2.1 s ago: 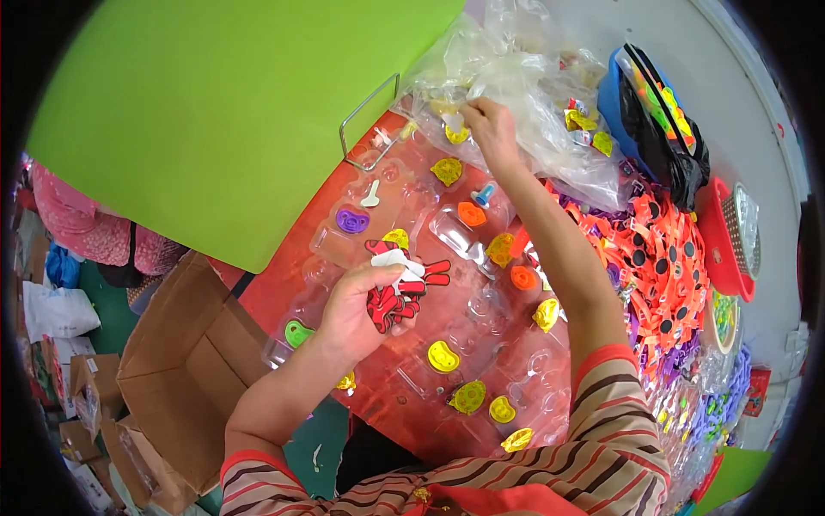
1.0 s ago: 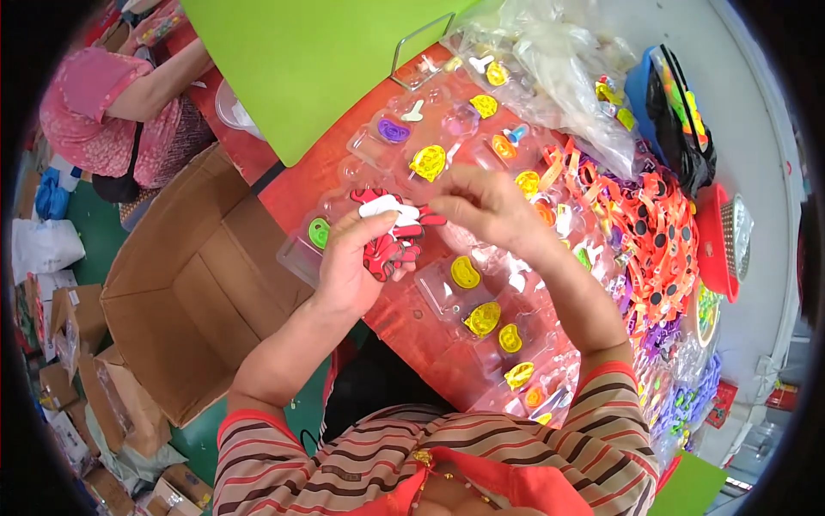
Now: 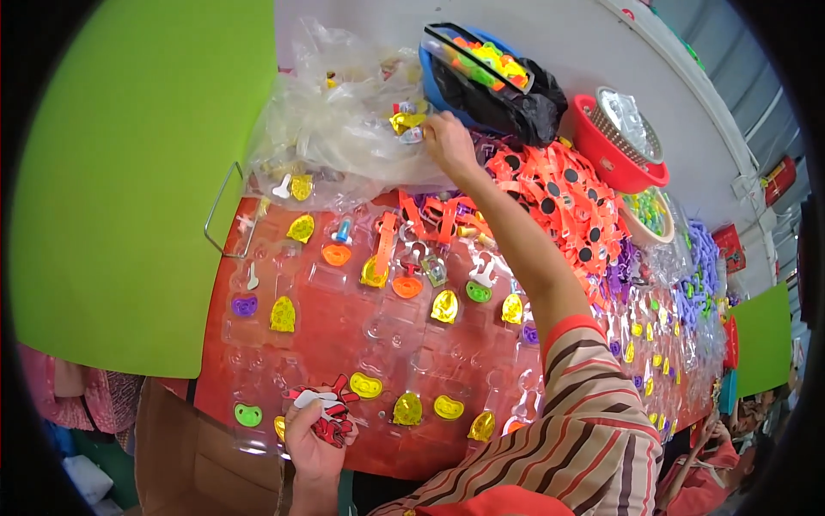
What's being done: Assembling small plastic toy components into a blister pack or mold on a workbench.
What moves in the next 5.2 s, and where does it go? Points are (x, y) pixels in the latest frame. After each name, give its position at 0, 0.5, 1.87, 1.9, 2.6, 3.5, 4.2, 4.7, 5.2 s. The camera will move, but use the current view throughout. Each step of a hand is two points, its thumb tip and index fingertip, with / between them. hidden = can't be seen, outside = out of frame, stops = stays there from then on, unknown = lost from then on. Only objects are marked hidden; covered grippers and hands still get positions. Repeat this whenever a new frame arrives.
bunch of red-and-white flat toy pieces: (327, 413) (329, 428) (391, 443) (398, 448) (480, 499) (475, 490) (362, 482) (303, 468) (323, 459)
white-backed T-shaped toy piece: hidden hidden hidden hidden hidden (503, 390) (333, 359) (247, 368) (248, 378)
left hand: (312, 404)/(319, 390) (312, 420)/(321, 405) (381, 429)/(385, 417) (387, 433)/(391, 421) (474, 486)/(488, 479) (468, 481)/(481, 474) (350, 475)/(360, 462) (287, 463)/(292, 450) (307, 453)/(314, 436)
right hand: (427, 130)/(425, 126) (444, 186)/(442, 183) (436, 434)/(420, 421) (441, 438)/(426, 426) (538, 490)/(534, 486) (524, 395)/(519, 390) (346, 351)/(338, 344) (242, 354)/(234, 349) (336, 436)/(337, 429)

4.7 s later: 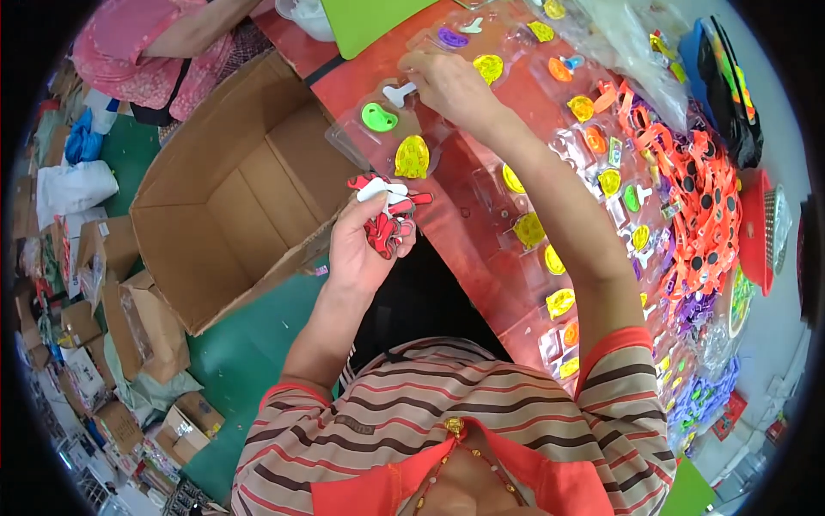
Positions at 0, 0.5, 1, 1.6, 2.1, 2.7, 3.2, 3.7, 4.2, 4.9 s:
bunch of red-and-white flat toy pieces: (385, 213) (424, 213) (481, 242) (492, 314) (500, 276) (513, 345) (518, 350) (521, 352) (536, 376) (536, 373)
white-backed T-shaped toy piece: hidden hidden hidden hidden hidden (544, 323) (559, 280) (570, 244) stops
left hand: (376, 196)/(390, 187) (417, 195)/(435, 185) (479, 222)/(496, 222) (501, 295)/(512, 303) (509, 260)/(524, 259) (525, 335)/(534, 335) (527, 339)/(541, 335) (534, 342)/(541, 334) (549, 368)/(558, 354) (552, 358)/(558, 354)
right hand: (413, 75)/(406, 67) (469, 196)/(470, 192) (536, 211)/(531, 223) (540, 324)/(540, 313) (553, 160)/(550, 153) (556, 326)/(560, 320) (580, 259)/(584, 247) (553, 350)/(555, 344) (571, 369)/(568, 367) (573, 365)/(566, 361)

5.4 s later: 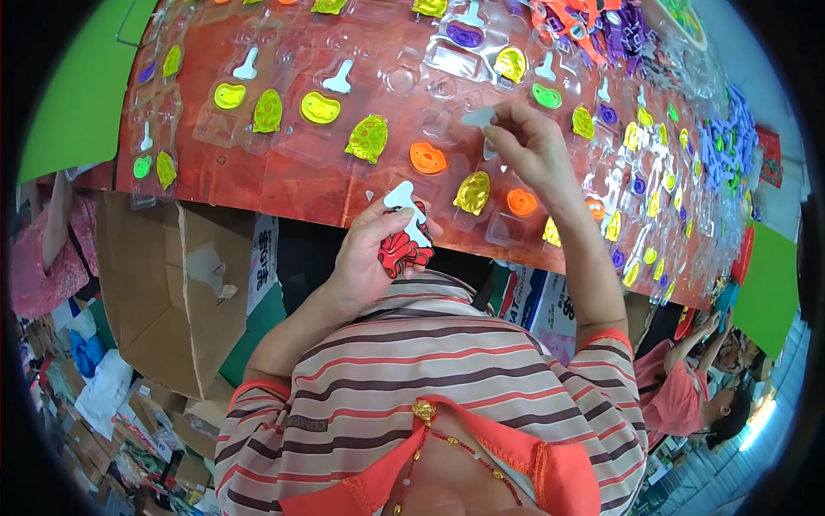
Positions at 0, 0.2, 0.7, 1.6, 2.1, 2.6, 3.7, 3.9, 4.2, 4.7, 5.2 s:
bunch of red-and-white flat toy pieces: (405, 235) (401, 228) (403, 224) (487, 241) (503, 238) (489, 246) (503, 263) (487, 267) (474, 268) (450, 273) (447, 265)
white-backed T-shaped toy piece: (480, 117) (460, 122) (444, 126) stops
white-backed T-shaped toy piece: hidden hidden hidden (515, 210) (547, 181) hidden (542, 171) (542, 171) (537, 172) (530, 174) (524, 171)
left hand: (403, 209)/(420, 204) (398, 204)/(415, 200) (402, 200)/(419, 197) (499, 211)/(509, 211) (507, 208)/(523, 208) (502, 230)/(507, 212) (515, 247)/(521, 247) (496, 254)/(503, 251) (483, 254)/(490, 255) (458, 258)/(468, 258) (454, 250)/(463, 250)
right hand: (495, 126)/(491, 122) (480, 116)/(472, 105) (461, 124)/(457, 108) (526, 216)/(526, 202) (569, 184)/(570, 183) (527, 207)/(535, 198) (536, 223)/(540, 209) (516, 202)/(530, 188) (496, 199)/(520, 185) (546, 180)/(557, 172) (546, 168)/(544, 155)

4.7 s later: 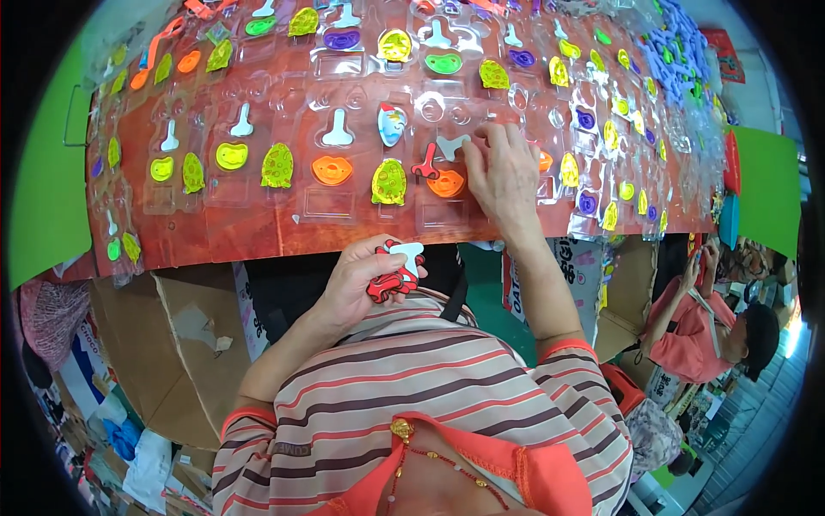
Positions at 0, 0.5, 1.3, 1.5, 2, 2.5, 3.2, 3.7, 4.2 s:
bunch of red-and-white flat toy pieces: (396, 271) (390, 264) (394, 264) (397, 267) (397, 255) (444, 238) (484, 215) (505, 209) (534, 206)
white-backed red T-shaped toy piece: (427, 164) (427, 164) (429, 146) (456, 121) (522, 64) (537, 134) stops
white-backed T-shaped toy piece: hidden hidden hidden hidden hidden hidden (491, 194) (518, 188) (541, 184)
left hand: (398, 254)/(411, 251) (392, 247)/(404, 245) (396, 246)/(407, 243) (398, 249)/(408, 247) (401, 237)/(412, 233) (448, 218)/(457, 217) (490, 195)/(497, 191) (509, 175)/(516, 182) (538, 177)/(542, 182)
right hand: (471, 146)/(479, 135) (465, 134)/(457, 121) (452, 160)/(433, 150) (451, 165)/(435, 152) (535, 78)/(528, 63) (548, 131)/(546, 124) (511, 191)/(514, 183) (537, 179)/(537, 178) (570, 187)/(564, 189)

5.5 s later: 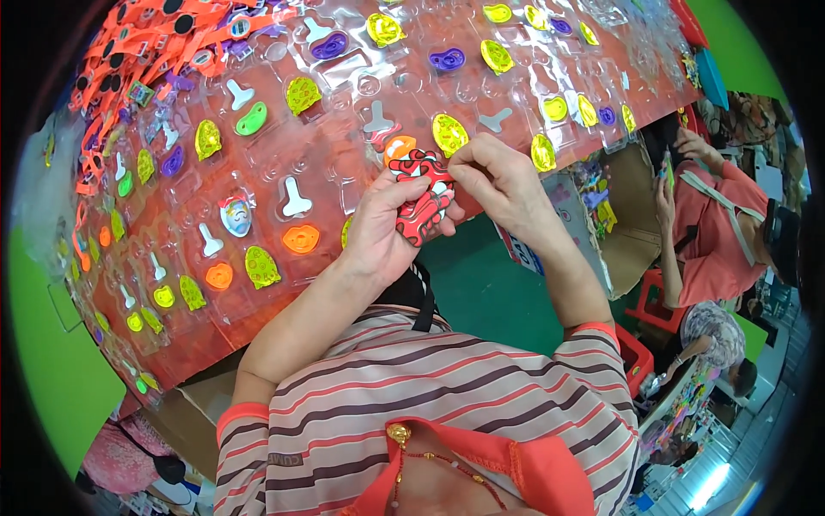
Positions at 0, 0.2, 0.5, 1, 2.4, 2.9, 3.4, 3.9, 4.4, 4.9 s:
bunch of red-and-white flat toy pieces: (421, 196) (422, 198) (411, 202) (395, 190) (384, 103) (401, 119) (392, 117) (390, 105) (415, 68) (433, 74)
white-backed T-shaped toy piece: hidden hidden hidden hidden hidden (416, 88) (445, 31) (436, 25) stops
white-backed T-shaped toy piece: hidden hidden hidden hidden hidden hidden hidden (409, 79) (426, 43) outside
left hand: (420, 175)/(435, 165) (410, 168)/(438, 164) (392, 167)/(427, 166) (405, 180)/(405, 155) (388, 84)/(399, 84) (408, 100)/(419, 105) (395, 95)/(404, 100) (393, 79)/(405, 83) (425, 51)/(433, 55) (442, 58)/(447, 61)
right hand: (459, 171)/(459, 166) (463, 167)/(464, 162) (454, 198)/(452, 184) (452, 183)/(445, 167) (440, 1)/(439, 17) (431, 67)/(438, 80) (448, 14)/(461, 14) (427, 54)/(433, 61) (438, 21)/(435, 32) outside

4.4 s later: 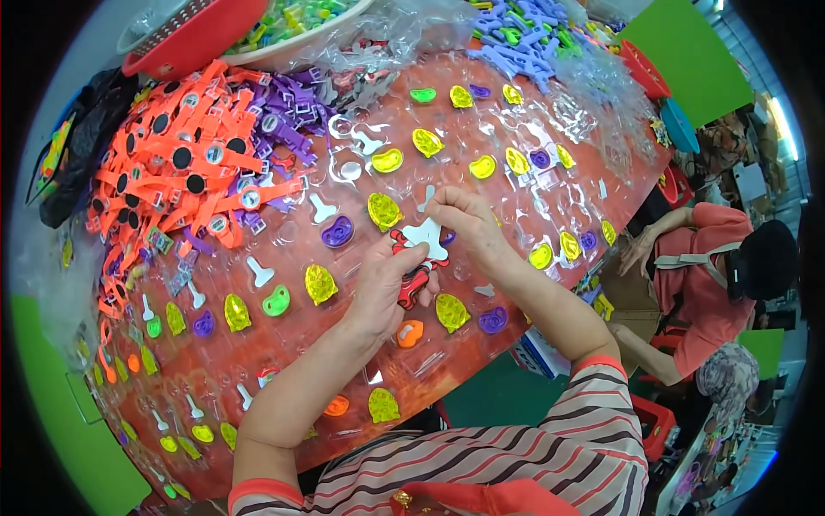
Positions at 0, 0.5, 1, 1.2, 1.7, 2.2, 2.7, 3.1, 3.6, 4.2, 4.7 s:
bunch of red-and-white flat toy pieces: (416, 261) (431, 259) (425, 248) (432, 251) (439, 255) (440, 254) (438, 255) (431, 283) (424, 276) (444, 190) (435, 168)
white-backed T-shaped toy piece: (423, 232) (482, 141) (470, 141) stops
white-backed T-shaped toy piece: hidden (448, 240) (442, 226) (448, 231) (525, 132) (524, 138) (522, 137) (522, 137) (522, 137) (522, 137) hidden
white-backed T-shaped toy piece: hidden hidden hidden hidden hidden hidden hidden (456, 237) (430, 232) (466, 155) (477, 53)
left hand: (423, 244)/(430, 244) (438, 244)/(442, 243) (432, 233)/(437, 232) (441, 234)/(446, 233) (446, 239)/(448, 237) (448, 239)/(452, 231) (445, 231)/(452, 235) (435, 250)/(450, 252) (429, 240)/(442, 246) (451, 160)/(456, 166) (436, 146)/(444, 150)
right hand: (432, 206)/(430, 216) (486, 123)/(491, 125) (463, 161)/(460, 150) (454, 210)/(456, 212) (531, 120)/(530, 116) (526, 127)/(523, 124) (475, 191)/(474, 187) (477, 236)/(477, 229) (454, 264)/(452, 248) (463, 132)/(460, 136) (478, 59)/(475, 59)

